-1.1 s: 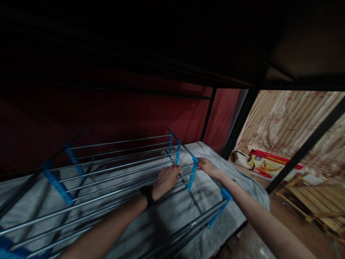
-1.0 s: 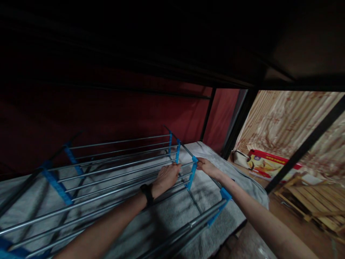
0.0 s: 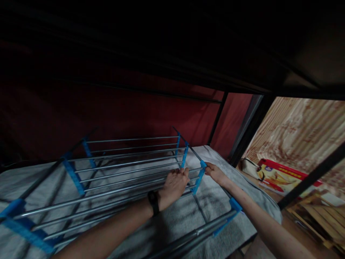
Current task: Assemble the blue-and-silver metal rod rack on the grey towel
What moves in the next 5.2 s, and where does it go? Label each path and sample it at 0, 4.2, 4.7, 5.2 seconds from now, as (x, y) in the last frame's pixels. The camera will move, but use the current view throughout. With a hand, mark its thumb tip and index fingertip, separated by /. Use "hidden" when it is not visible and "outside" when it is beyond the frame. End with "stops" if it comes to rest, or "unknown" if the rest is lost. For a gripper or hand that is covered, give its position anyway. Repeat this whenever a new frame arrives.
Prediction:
blue-and-silver metal rod rack: (137, 187) (148, 199) (143, 199) (133, 213)
long silver metal rod: (181, 240) (181, 240) (181, 240) (175, 228)
left hand: (187, 178)/(188, 172) (57, 245)/(55, 239) (28, 253)/(31, 248) outside

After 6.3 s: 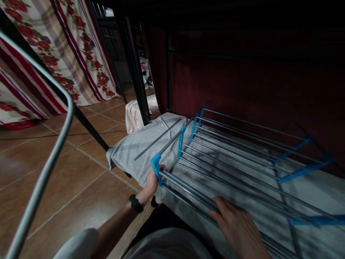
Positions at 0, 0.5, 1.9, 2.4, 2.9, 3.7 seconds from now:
blue-and-silver metal rod rack: (229, 170) (228, 170) (242, 171) (242, 171) (239, 173) (230, 173)
right hand: (213, 210)/(212, 208) (213, 210)/(213, 210) (212, 204)/(214, 203) (211, 205)/(212, 202) (211, 206)/(212, 204) (216, 208)/(213, 200)

